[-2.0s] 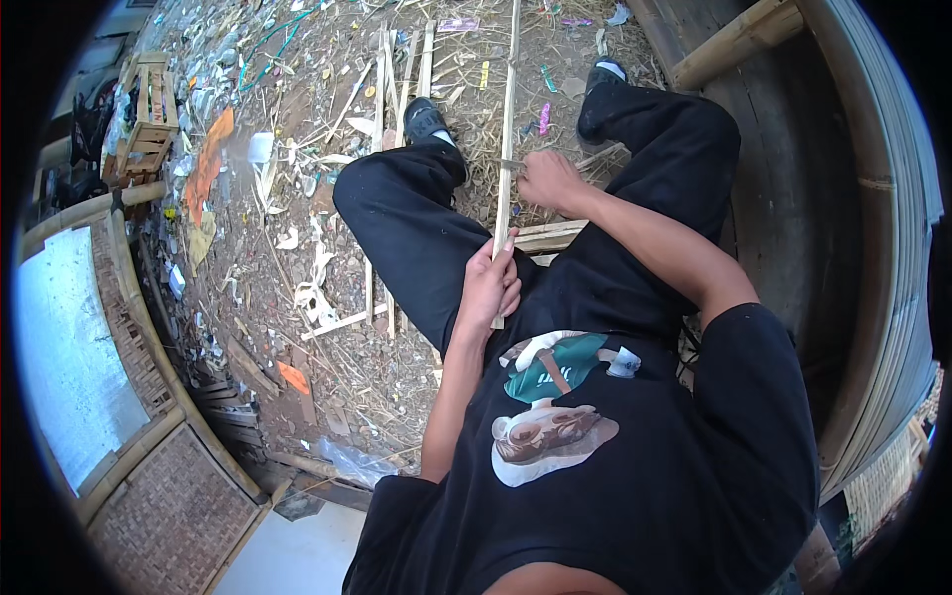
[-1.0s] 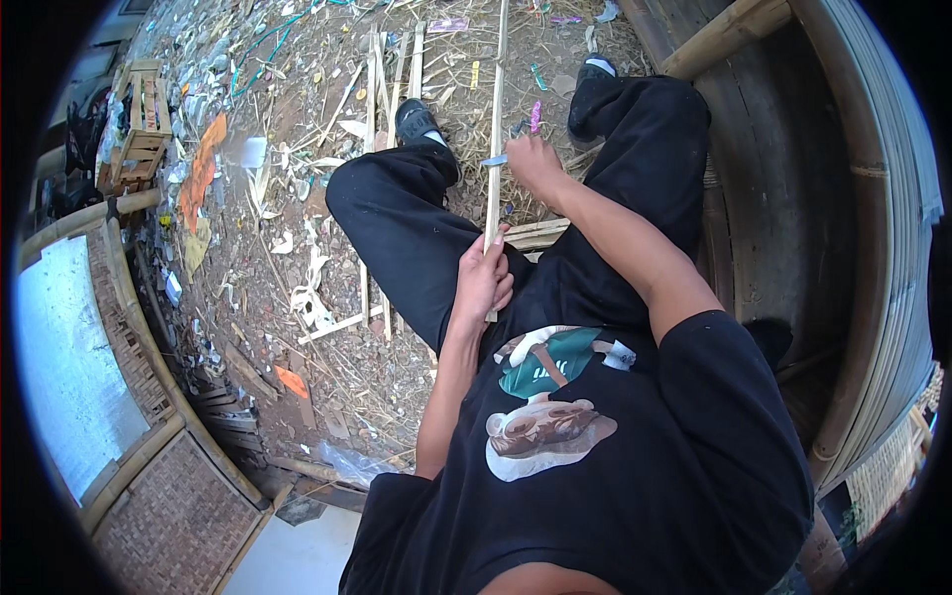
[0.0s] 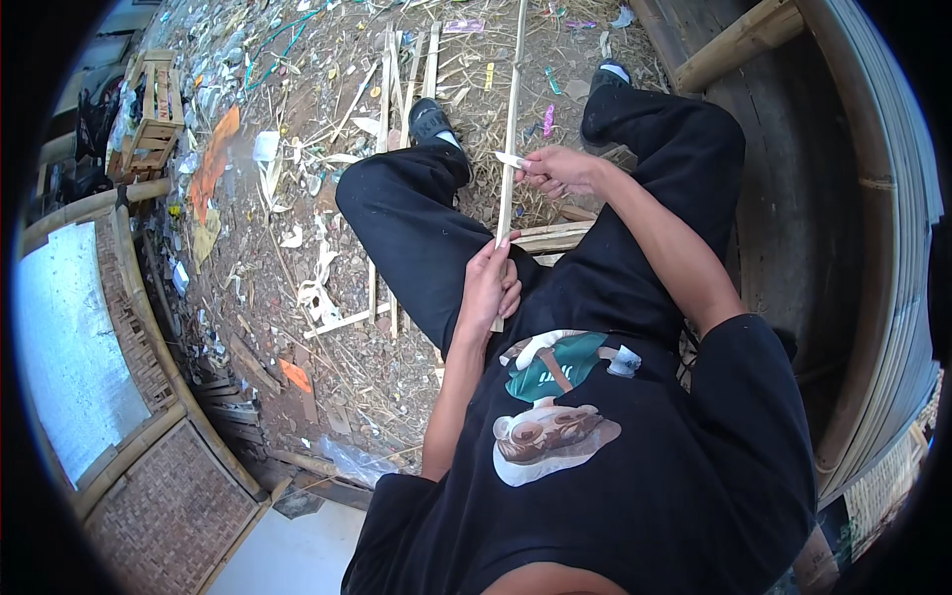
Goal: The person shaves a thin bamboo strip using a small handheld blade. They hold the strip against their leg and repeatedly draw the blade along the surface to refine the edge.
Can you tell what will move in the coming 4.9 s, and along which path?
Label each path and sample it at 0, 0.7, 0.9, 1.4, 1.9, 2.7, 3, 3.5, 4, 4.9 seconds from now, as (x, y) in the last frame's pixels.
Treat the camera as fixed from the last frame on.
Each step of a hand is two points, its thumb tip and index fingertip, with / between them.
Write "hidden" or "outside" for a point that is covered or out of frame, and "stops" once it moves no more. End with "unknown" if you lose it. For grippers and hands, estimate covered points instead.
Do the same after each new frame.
long thin bamboo strip: (511, 154) (512, 157) (510, 157) (520, 165) (525, 167) (524, 158) (524, 154) (521, 155) stops
small metal knife: (512, 161) (513, 170) (511, 169) (515, 189) (516, 206) (524, 187) (524, 192) (524, 187) (523, 183) (511, 178)
right hand: (520, 163)/(523, 174) (523, 160)/(529, 171) (520, 155)/(525, 167) (527, 177)/(533, 194) (524, 196)/(526, 199) (535, 182)/(540, 195) (537, 179)/(543, 186) (536, 175)/(538, 183) (533, 180)/(534, 189) (529, 171)/(530, 182)

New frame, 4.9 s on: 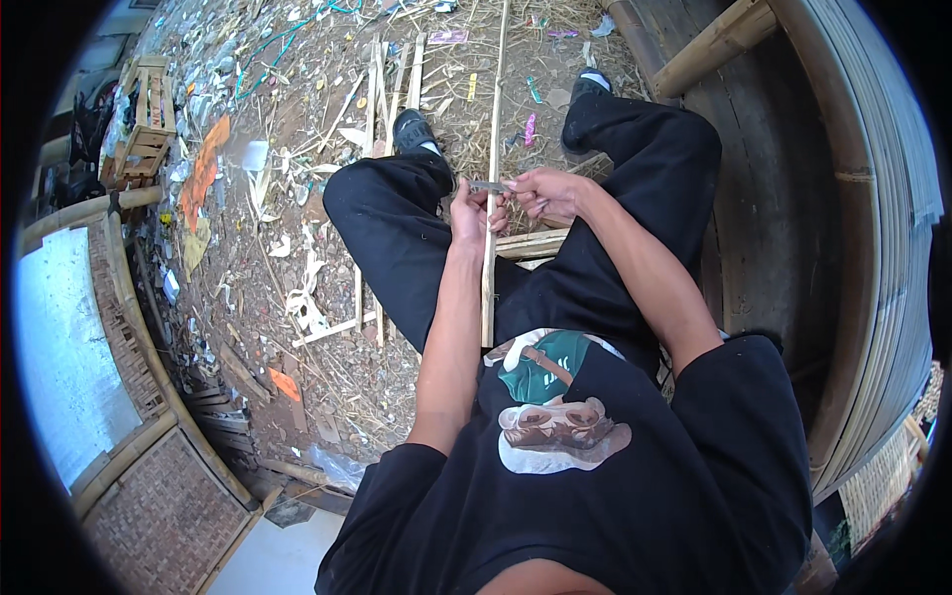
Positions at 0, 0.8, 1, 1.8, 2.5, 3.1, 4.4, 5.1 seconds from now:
left hand: (458, 172)/(503, 179) (468, 173)/(504, 184) (468, 172)/(502, 184) (464, 166)/(508, 173) (480, 168)/(505, 183) (484, 172)/(499, 196) stops

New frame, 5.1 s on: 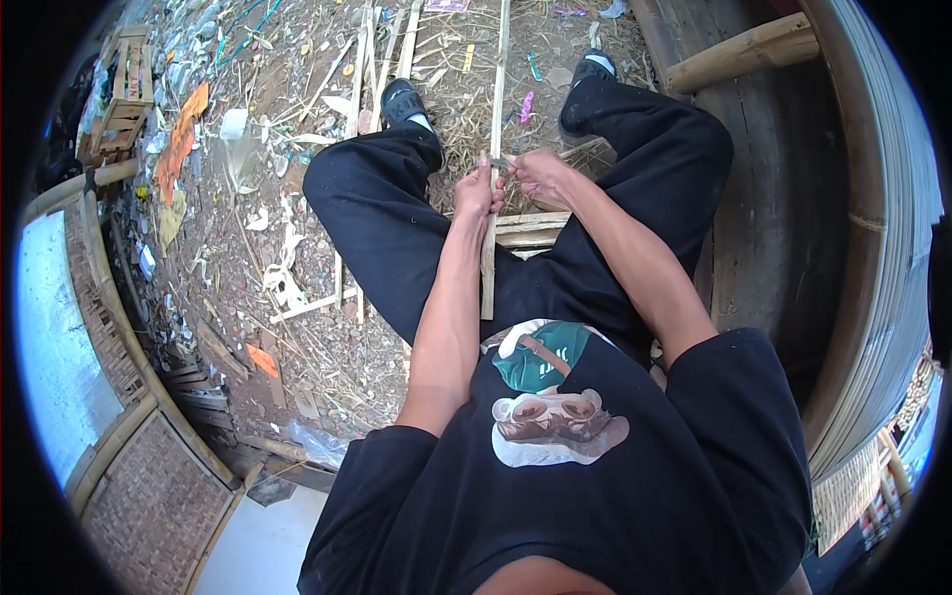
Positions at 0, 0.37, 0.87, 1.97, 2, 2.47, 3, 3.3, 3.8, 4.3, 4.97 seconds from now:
long thin bamboo strip: (495, 146) (500, 148) (500, 149) (483, 132) (484, 133) (478, 138) (482, 141) (480, 138) (477, 143) (474, 153) (472, 150)
small metal knife: (498, 162) (502, 165) (502, 162) (484, 139) (479, 142) (483, 150) (480, 156) (476, 149) (517, 103) (472, 140) (477, 128)
left hand: (484, 150)/(501, 169) (474, 145)/(507, 165) (484, 150)/(506, 166) (496, 157)/(503, 152) (492, 159)/(499, 154) (483, 180)/(484, 166) (484, 181)/(480, 165) (483, 178)/(478, 158) (480, 178)/(487, 166) (492, 176)/(494, 171) (494, 187)/(493, 164)
right hand: (508, 155)/(508, 164) (510, 150)/(516, 163) (510, 151)/(513, 162) (508, 129)/(509, 138) (501, 139)/(503, 147) (506, 166)/(508, 156) (500, 174)/(501, 162) (500, 167)/(500, 156) (525, 113)/(528, 115) (489, 133)/(491, 136) (491, 131)/(494, 136)

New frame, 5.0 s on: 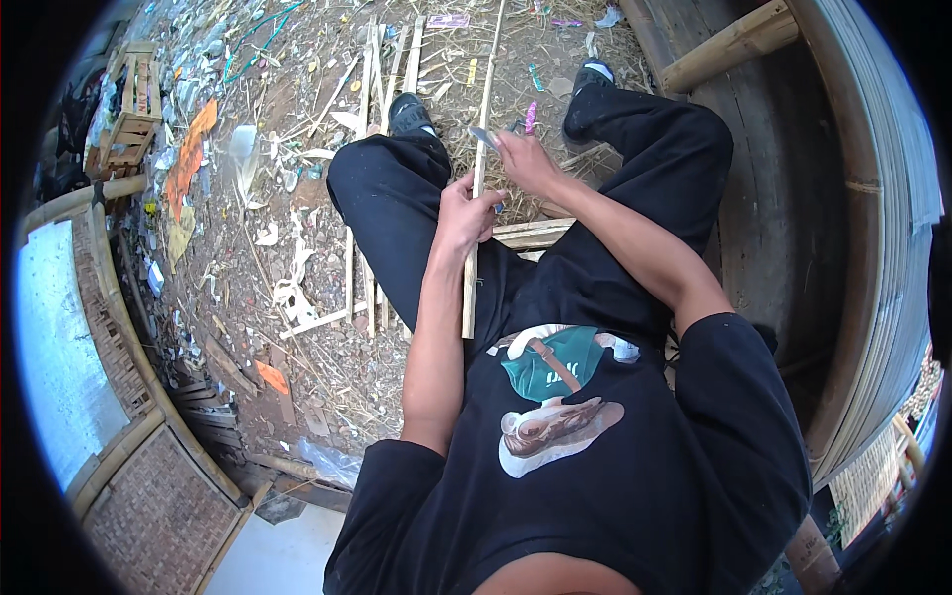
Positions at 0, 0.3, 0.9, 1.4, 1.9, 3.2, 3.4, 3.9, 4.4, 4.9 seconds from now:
small metal knife: (483, 135) (476, 152) (483, 160) (482, 149) (479, 151) (486, 157) (532, 115) (489, 154) (485, 156) (519, 125)
right hand: (497, 138)/(500, 143) (492, 149)/(497, 151) (501, 171)/(498, 156) (502, 175)/(497, 146) (499, 162)/(496, 148) (504, 159)/(507, 151) (546, 127)/(548, 122) (497, 167)/(506, 162) (504, 158)/(505, 158) (534, 124)/(534, 126)

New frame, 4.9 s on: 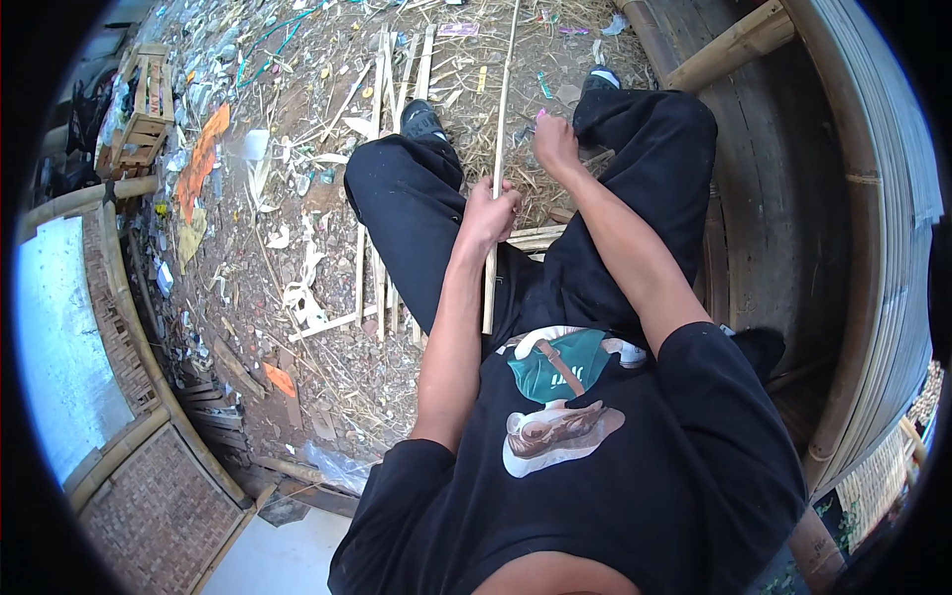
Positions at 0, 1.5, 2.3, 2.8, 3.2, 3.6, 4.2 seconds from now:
small metal knife: (525, 132) (495, 163) (518, 139) (500, 156) (494, 152) (524, 131) (504, 154)
right hand: (540, 132)/(539, 133) (513, 169)/(518, 166) (527, 153)/(526, 152) (515, 150)/(516, 156) (519, 139)/(518, 143) (542, 129)/(545, 130) (521, 166)/(525, 160)

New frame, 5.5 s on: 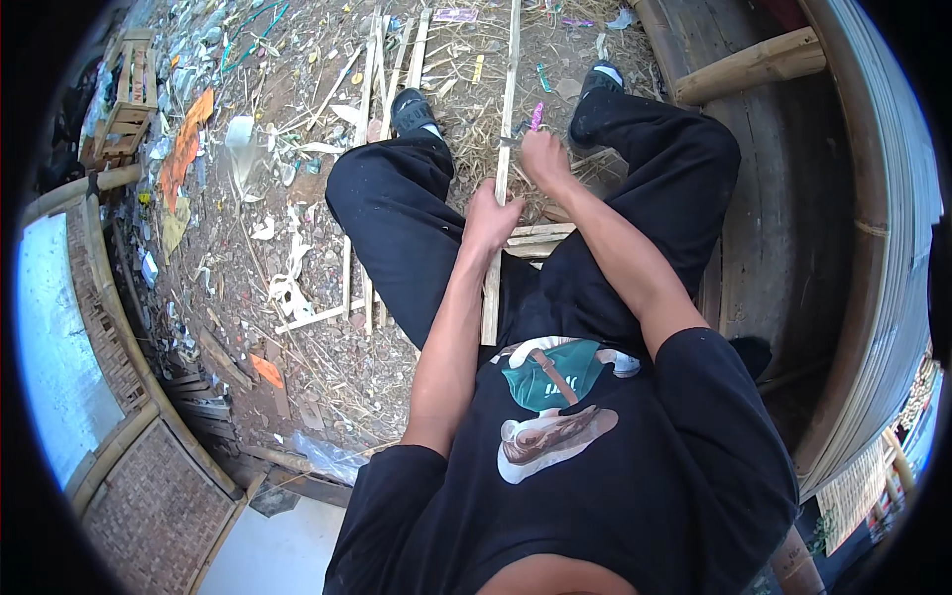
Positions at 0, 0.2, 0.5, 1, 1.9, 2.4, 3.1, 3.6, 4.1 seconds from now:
small metal knife: (509, 143) (514, 143) (500, 170) (506, 160) (500, 164) stops
left hand: (518, 196)/(508, 188) (512, 188)/(506, 184) (504, 180)/(498, 185) (497, 163)/(508, 183) (499, 152)/(505, 178) (487, 144)/(506, 173) (488, 152)/(501, 185) stops
right hand: (530, 145)/(531, 150) (532, 150)/(532, 152) (516, 175)/(518, 173) (530, 161)/(531, 162) (508, 168)/(513, 174) (512, 178)/(517, 178) stops

